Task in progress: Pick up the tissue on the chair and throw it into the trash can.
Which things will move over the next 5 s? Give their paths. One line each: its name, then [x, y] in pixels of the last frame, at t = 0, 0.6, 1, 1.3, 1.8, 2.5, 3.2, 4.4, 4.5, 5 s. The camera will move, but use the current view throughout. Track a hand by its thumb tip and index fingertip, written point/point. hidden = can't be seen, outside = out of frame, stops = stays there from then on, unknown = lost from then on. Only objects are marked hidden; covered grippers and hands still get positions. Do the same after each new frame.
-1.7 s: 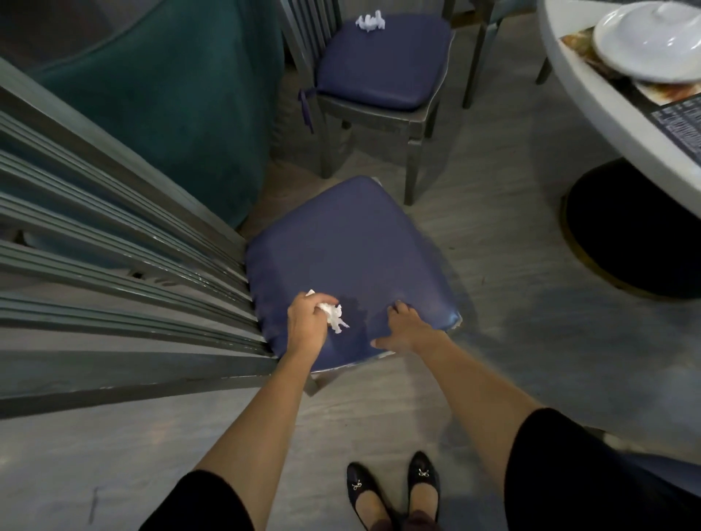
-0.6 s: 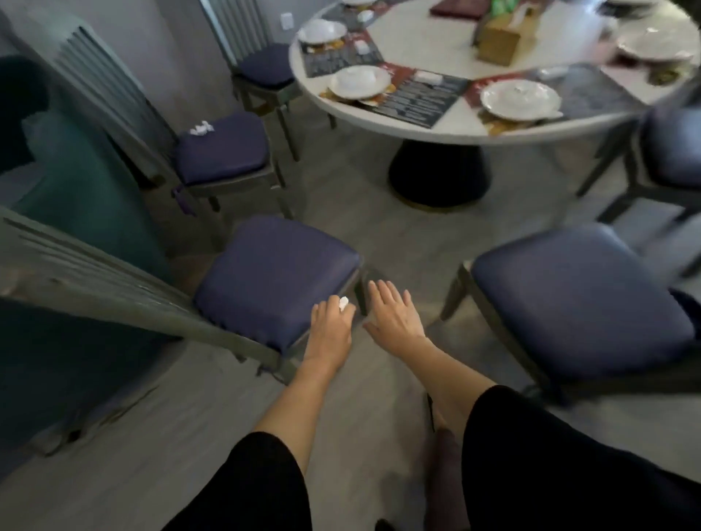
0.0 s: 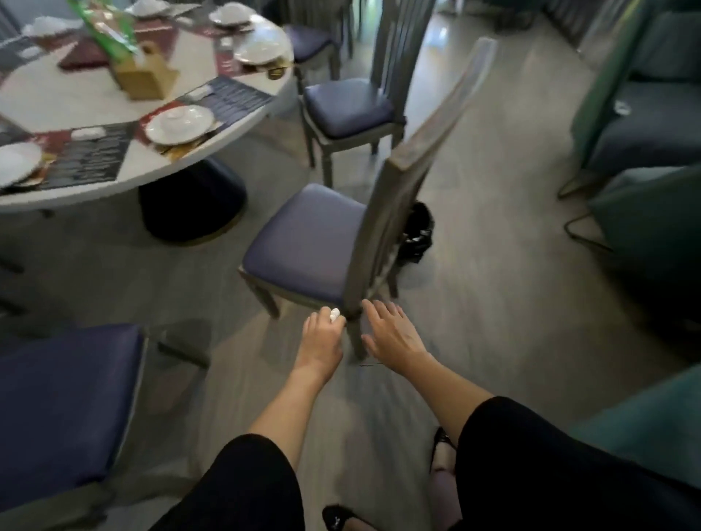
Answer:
crumpled white tissue: [334, 314] [458, 216] [472, 157] [458, 145] [425, 190] hidden hidden hidden hidden hidden
left hand: [327, 348]/[338, 336] [455, 228]/[459, 228] [467, 167]/[472, 166] [460, 156]/[463, 151] [427, 194]/[425, 188] [406, 232]/[404, 217] [467, 203]/[450, 195] [264, 416]/[212, 432] [217, 429]/[160, 445] [40, 359]/outside
right hand: [366, 338]/[368, 303] [472, 238]/[485, 203] [501, 172]/[515, 140] [484, 170]/[484, 143] [446, 210]/[436, 194] [426, 237]/[419, 229] [466, 187]/[450, 178] [274, 398]/[228, 378] [236, 395]/[190, 380] [83, 328]/[54, 296]

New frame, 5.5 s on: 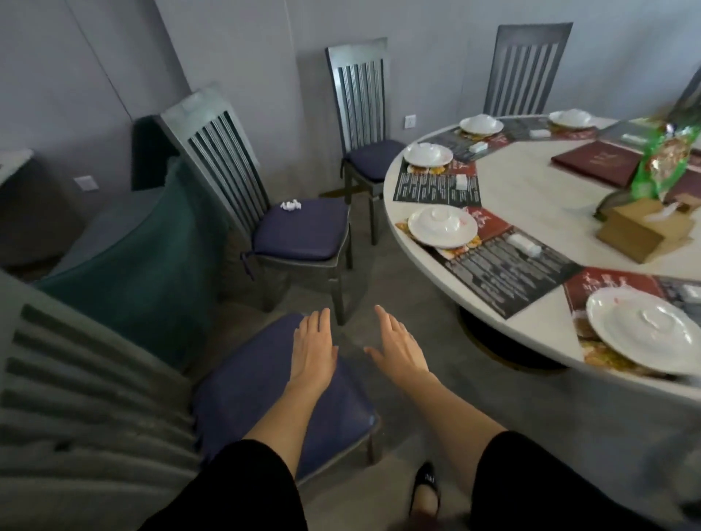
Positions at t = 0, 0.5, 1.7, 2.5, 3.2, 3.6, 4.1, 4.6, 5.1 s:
crumpled white tissue: [290, 205] [290, 205] [290, 205] [294, 201] [302, 195] [335, 143] [363, 117] [393, 190] [411, 262]
left hand: [334, 342]/[323, 305] [341, 254]/[327, 225] [289, 172]/[278, 169] [297, 204]/[292, 200] [300, 194]/[301, 197] [332, 148]/[334, 148] [364, 121]/[366, 123] [393, 189]/[394, 193] [414, 256]/[414, 262]
right hand: [366, 347]/[381, 304] [372, 241]/[379, 208] [307, 178]/[314, 165] [307, 222]/[309, 207] [308, 214]/[311, 203] [339, 160]/[351, 147] [364, 136]/[383, 119] [379, 214]/[401, 208] [389, 284]/[405, 298]

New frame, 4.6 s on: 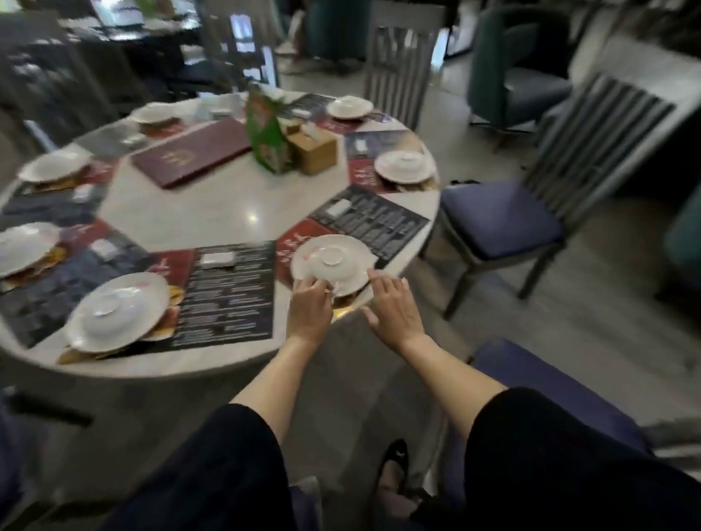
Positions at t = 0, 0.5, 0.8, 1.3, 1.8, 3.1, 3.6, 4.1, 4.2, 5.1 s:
crumpled white tissue: [330, 291] [447, 256] [471, 252] [470, 229] [541, 206] outside [644, 142] [574, 122] [563, 122] [491, 174]
left hand: [323, 295]/[326, 295] [440, 252]/[444, 254] [465, 246]/[468, 248] [464, 221]/[467, 223] [538, 197]/[536, 203] outside [644, 139]/[644, 143] [580, 118]/[575, 122] [568, 119]/[565, 123] [498, 175]/[490, 174]
right hand: [363, 314]/[373, 273] [460, 285]/[484, 258] [482, 276]/[506, 253] [480, 253]/[500, 232] [558, 228]/[581, 215] outside [669, 150]/[668, 145] [598, 122]/[593, 117] [583, 120]/[579, 115] [504, 174]/[491, 174]

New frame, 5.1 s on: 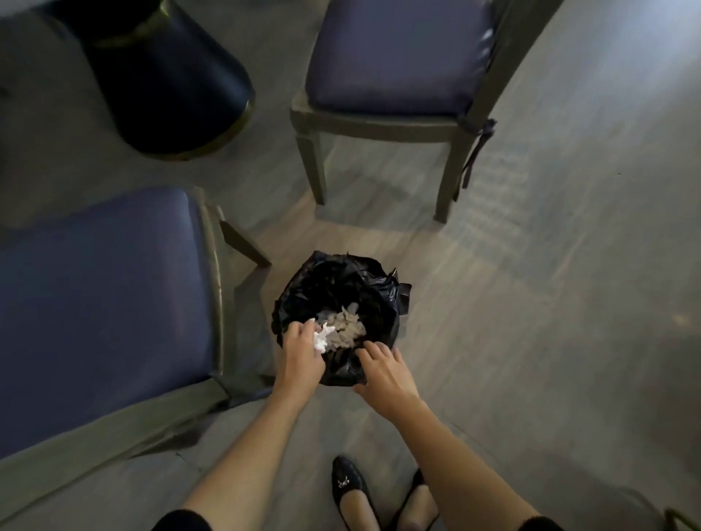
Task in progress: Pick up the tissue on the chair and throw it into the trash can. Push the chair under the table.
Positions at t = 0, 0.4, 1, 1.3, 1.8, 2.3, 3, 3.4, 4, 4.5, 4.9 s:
crumpled white tissue: [322, 336] [334, 326] hidden hidden hidden hidden hidden hidden hidden hidden hidden
gray slat-back chair with purple cushion: [115, 361] [115, 361] [115, 361] [115, 361] [115, 361] [115, 361] outside outside [8, 283] [13, 251] [8, 233]
left hand: [310, 354]/[319, 333] [324, 337]/[330, 313] [300, 353]/[305, 329] [206, 388]/[214, 346] unknown
right hand: [356, 383]/[357, 348] [342, 378]/[352, 360] [338, 364]/[345, 350] [263, 370]/[272, 318] unknown

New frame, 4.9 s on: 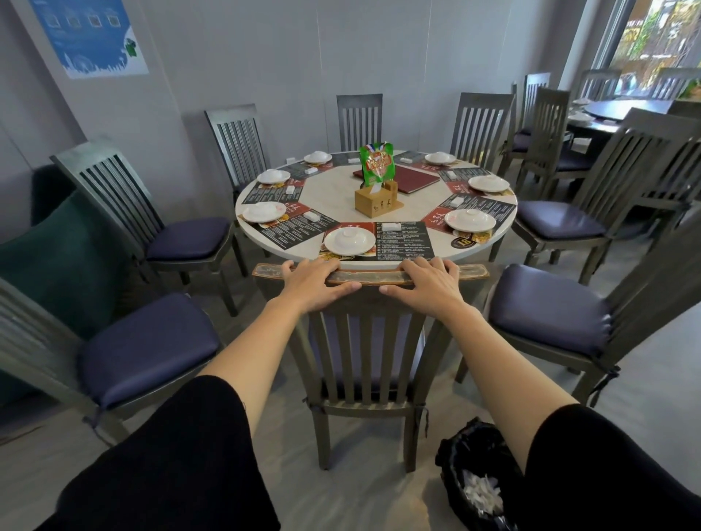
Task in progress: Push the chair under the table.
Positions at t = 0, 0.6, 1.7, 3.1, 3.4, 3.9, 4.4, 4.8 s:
gray slat-back chair with purple cushion: [367, 350] [367, 340] [361, 335] [423, 329] stops
gray slat-back chair with purple cushion: [583, 317] [583, 317] [583, 317] [583, 317] [583, 317] [583, 317] [583, 317] [584, 303]
left hand: [360, 280]/[342, 279] [362, 263]/[339, 260] [356, 257]/[336, 246] outside outside outside outside outside
right hand: [382, 282]/[398, 274] [379, 266]/[392, 258] [377, 265]/[387, 245] outside outside outside outside outside

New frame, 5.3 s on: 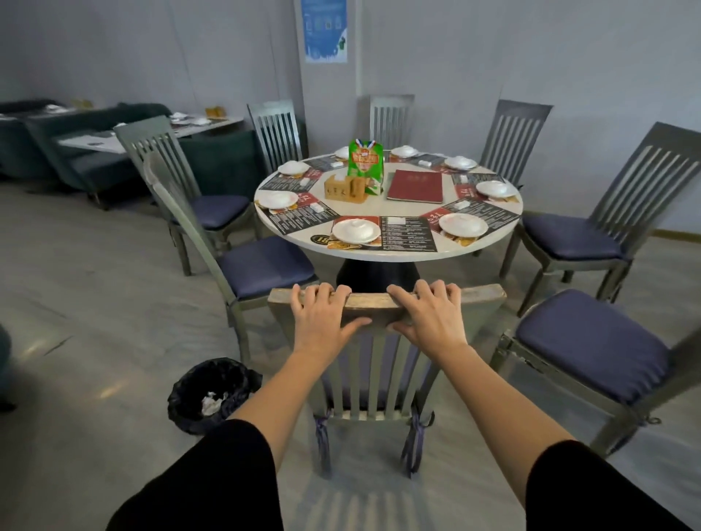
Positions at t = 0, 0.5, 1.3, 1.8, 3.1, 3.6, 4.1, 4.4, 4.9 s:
gray slat-back chair with purple cushion: [375, 367] [370, 342] [367, 324] [372, 323] [359, 311] stops
left hand: [369, 315]/[343, 296] [342, 276]/[332, 261] [334, 247]/[328, 235] [347, 245]/[340, 236] [351, 247]/[352, 223] [435, 286]/[438, 244] outside outside outside
right hand: [390, 324]/[394, 290] [369, 288]/[380, 263] [363, 258]/[369, 239] [375, 257]/[379, 237] [374, 257]/[369, 222] [461, 303]/[466, 251] outside outside outside

